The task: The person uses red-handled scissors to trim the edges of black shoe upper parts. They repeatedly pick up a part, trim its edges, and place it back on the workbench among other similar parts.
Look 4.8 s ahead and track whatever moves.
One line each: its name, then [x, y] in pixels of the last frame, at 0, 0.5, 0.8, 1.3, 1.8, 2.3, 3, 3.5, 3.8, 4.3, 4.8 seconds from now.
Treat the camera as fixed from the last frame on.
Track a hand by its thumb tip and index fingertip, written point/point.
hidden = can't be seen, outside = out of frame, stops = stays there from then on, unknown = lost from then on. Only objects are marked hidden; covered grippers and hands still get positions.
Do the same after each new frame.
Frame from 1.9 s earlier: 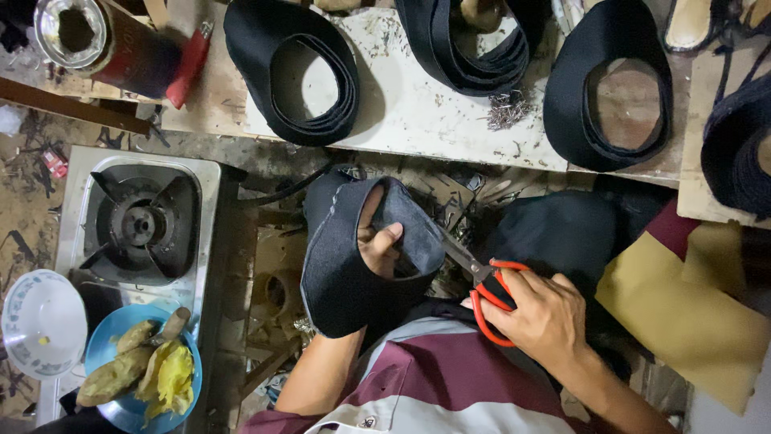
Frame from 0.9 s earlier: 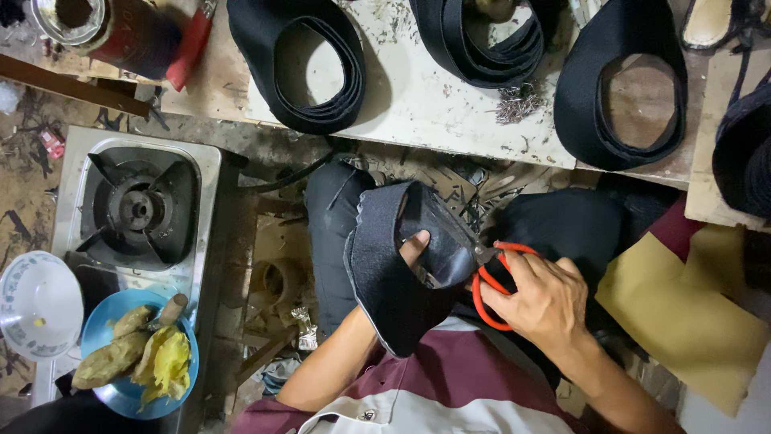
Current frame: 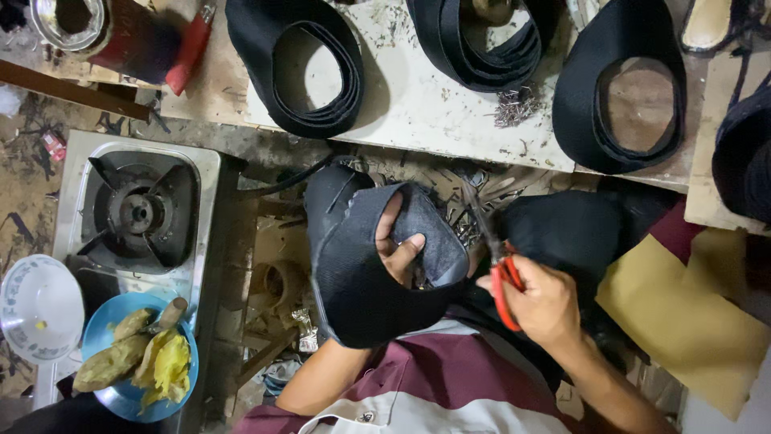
red-handled scissors: [498, 253] [486, 256] [519, 242] [578, 199] [511, 244] [544, 212] [513, 245] [487, 248] [497, 245] [521, 217] [525, 203]
black shoe upper: [379, 263] [386, 261] [392, 263] [406, 251] [474, 295] [423, 256] [293, 45] [289, 59] stops
black shoe upper: [475, 27] [475, 27] [475, 27] [475, 27] [475, 27] [475, 27] [475, 27] [475, 27] outside [388, 253] [425, 281]
left hand: [419, 242]/[405, 199] [424, 242]/[412, 197] [440, 250]/[435, 205] [429, 255]/[431, 230] [410, 219]/[392, 205] [368, 250]/[383, 225] [359, 120]/[362, 72] [448, 143]/[461, 98] [497, 101]/[493, 82] [440, 184]/[444, 171] [455, 240]/[452, 184]
right hand: [487, 279]/[502, 269] [482, 288]/[506, 259] [489, 266]/[510, 238] [532, 222]/[552, 201] [515, 298]/[503, 262] [534, 249]/[525, 234] [501, 272]/[499, 261] [479, 276]/[478, 263] [487, 272]/[486, 259] [507, 245]/[498, 235] [487, 240]/[503, 219]

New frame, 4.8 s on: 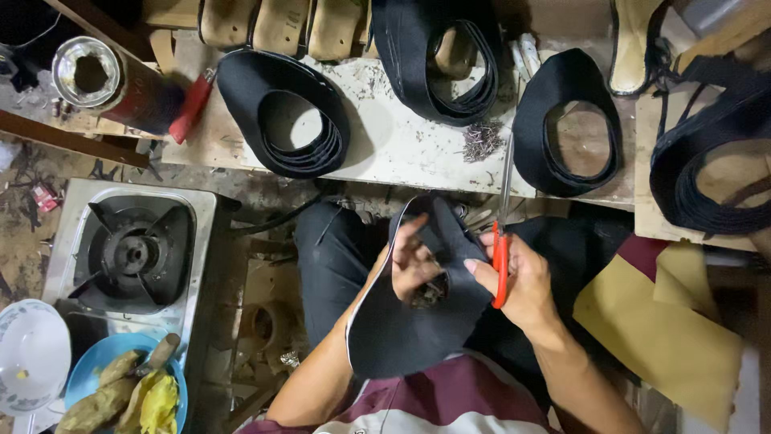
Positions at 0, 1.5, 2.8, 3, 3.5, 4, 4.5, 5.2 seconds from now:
red-handled scissors: [500, 229] [496, 279] [494, 277] [480, 278] [462, 277] [462, 275] [479, 257] [481, 295]
black shoe upper: [410, 295] [387, 244] [368, 244] [392, 246] [401, 245] [402, 256] [382, 280] [389, 282]
left hand: [438, 266]/[433, 215] [404, 256]/[402, 203] [403, 254]/[390, 200] [410, 256]/[384, 201] [416, 266]/[390, 207] [420, 270]/[400, 207] [429, 272]/[416, 228] [405, 266]/[394, 222]
right hand: [469, 265]/[482, 245] [502, 319]/[512, 271] [504, 315]/[513, 270] [472, 316]/[490, 275] [448, 317]/[467, 279] [459, 305]/[468, 289] [462, 292]/[465, 288] [475, 333]/[494, 291]

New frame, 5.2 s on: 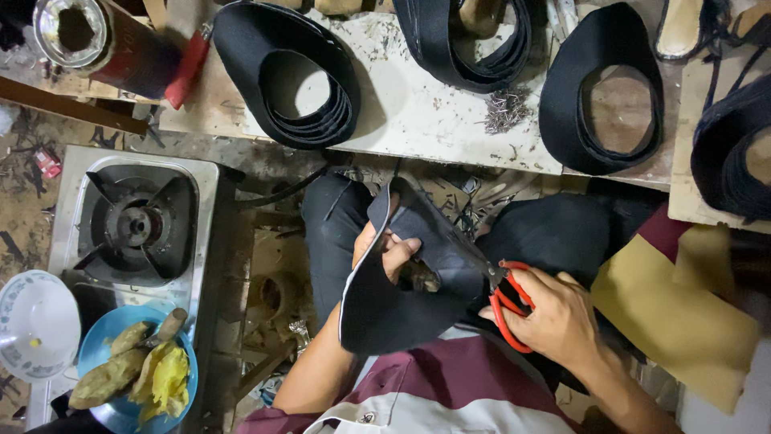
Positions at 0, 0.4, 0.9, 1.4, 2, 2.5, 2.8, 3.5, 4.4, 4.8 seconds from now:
red-handled scissors: [494, 275] [494, 275] [494, 281] [486, 280] [483, 271] [484, 264] [487, 269] [485, 266] [512, 266] [523, 250]
black shoe upper: [404, 268] [385, 250] [379, 249] [380, 264] [376, 270] [373, 261] [381, 258] [380, 264] [360, 257] [431, 259]
left hand: [416, 243]/[405, 197] [407, 248]/[393, 191] [409, 251]/[388, 196] [416, 254]/[391, 194] [424, 253]/[405, 200] [423, 253]/[403, 199] [418, 249]/[395, 194] [423, 255]/[407, 204] [414, 250]/[397, 200] [417, 236]/[428, 233]
right hand: [486, 313]/[508, 271] [489, 309]/[515, 270] [489, 316]/[513, 279] [477, 318]/[500, 283] [475, 306]/[497, 277] [480, 299]/[502, 260] [484, 301]/[506, 270] [475, 306]/[494, 268] [489, 300]/[500, 266] [481, 304]/[496, 258]

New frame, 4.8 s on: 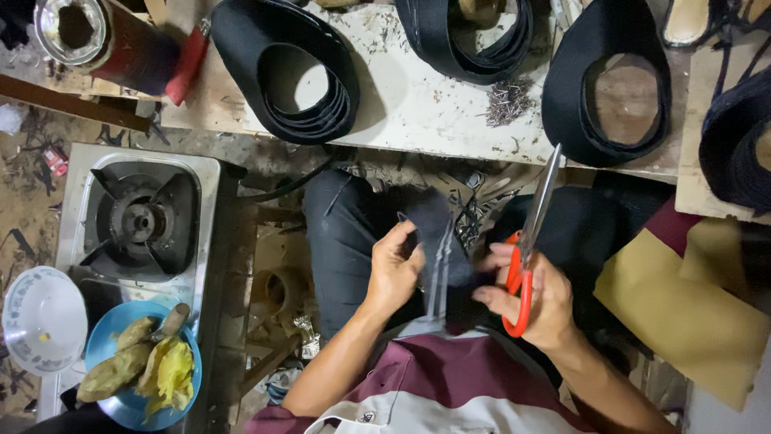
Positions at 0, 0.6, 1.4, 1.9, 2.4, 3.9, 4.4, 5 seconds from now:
red-handled scissors: [526, 244] [555, 244] [551, 207] [512, 226] [493, 274] [490, 262] stops
black shoe upper: [434, 253] [476, 259] [377, 249] [420, 285] [393, 251] [401, 267] [404, 272] [395, 262]
left hand: [419, 231]/[430, 228] [377, 230]/[381, 222] [440, 225]/[446, 216] [445, 249]/[439, 216] [409, 222]/[385, 191] [418, 237]/[398, 200] [417, 240]/[404, 205] [405, 230]/[402, 211]
right hand: [484, 298]/[498, 252] [525, 302]/[509, 264] [500, 237]/[518, 211] [481, 256]/[494, 234] [487, 310]/[506, 277] [483, 300]/[511, 264] [485, 299]/[509, 268] [487, 300]/[506, 278]

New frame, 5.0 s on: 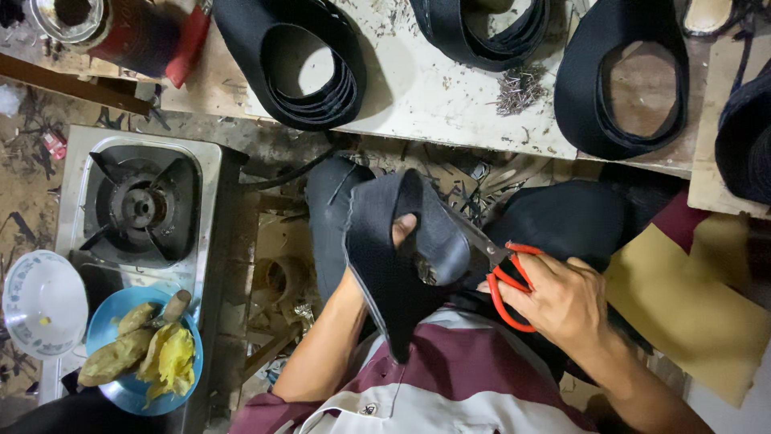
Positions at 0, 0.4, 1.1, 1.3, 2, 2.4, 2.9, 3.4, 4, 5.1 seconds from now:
red-handled scissors: [496, 254] [490, 260] [488, 255] [485, 252] [489, 251] [487, 250] [517, 254] [505, 224] [525, 220] [599, 195]
black shoe upper: [398, 253] [373, 248] [376, 247] [375, 246] [398, 253] [396, 254] [384, 245] [403, 252] [485, 303] [353, 69]
left hand: [408, 221]/[406, 202] [405, 227]/[393, 186] [415, 238]/[395, 186] [413, 237]/[393, 186] [427, 244]/[408, 194] [429, 247]/[413, 195] [424, 240]/[409, 189] [432, 227]/[424, 201] [438, 246]/[434, 205] [369, 218]/[360, 193]
right hand: [491, 292]/[510, 271] [487, 297]/[505, 279] [481, 285]/[511, 255] [480, 284]/[508, 251] [482, 283]/[510, 251] [483, 281]/[509, 245] [491, 277]/[515, 258] [475, 269]/[476, 242] [534, 278]/[509, 258] [569, 229]/[561, 212]

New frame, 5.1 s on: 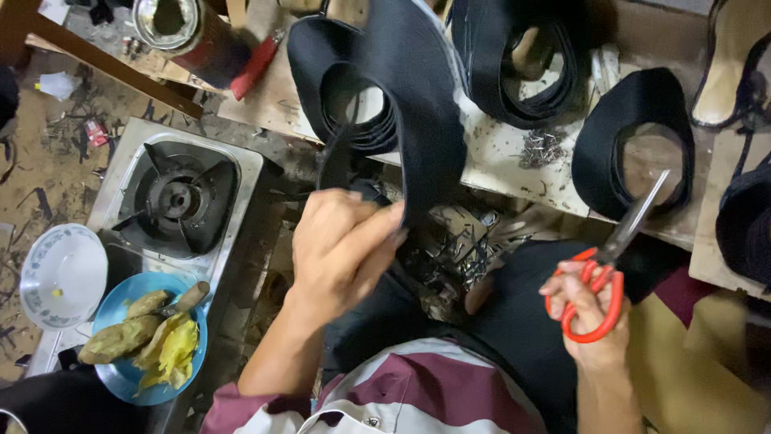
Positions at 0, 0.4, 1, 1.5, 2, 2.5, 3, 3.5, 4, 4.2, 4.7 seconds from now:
red-handled scissors: [605, 256] [575, 266] [526, 274] [538, 281] [529, 248] [533, 262] [513, 297] [505, 289] [490, 285] stops
black shoe upper: [410, 108] [343, 79] [342, 86] stops
black shoe upper: [518, 51] [518, 51] [518, 51] [507, 64] [429, 290] [438, 270] [424, 258] [428, 247] [421, 254] [422, 255] [418, 264]
left hand: [394, 240]/[392, 215] [398, 144]/[398, 106] [487, 169]/[498, 125] [483, 133]/[471, 141] [463, 237]/[471, 232] [473, 283]/[468, 215] [435, 253]/[442, 209] [440, 250]/[430, 189] [444, 265]/[431, 198] [444, 264]/[433, 197] [453, 270]/[437, 198]
right hand: [573, 284]/[567, 267] [546, 290]/[541, 277] [503, 296]/[499, 287] [511, 303]/[509, 291] [500, 282]/[511, 264] [499, 289]/[514, 268] [498, 336]/[522, 299] [492, 325]/[521, 289] [476, 315]/[499, 282] [473, 315]/[496, 302] [484, 310]/[490, 301]

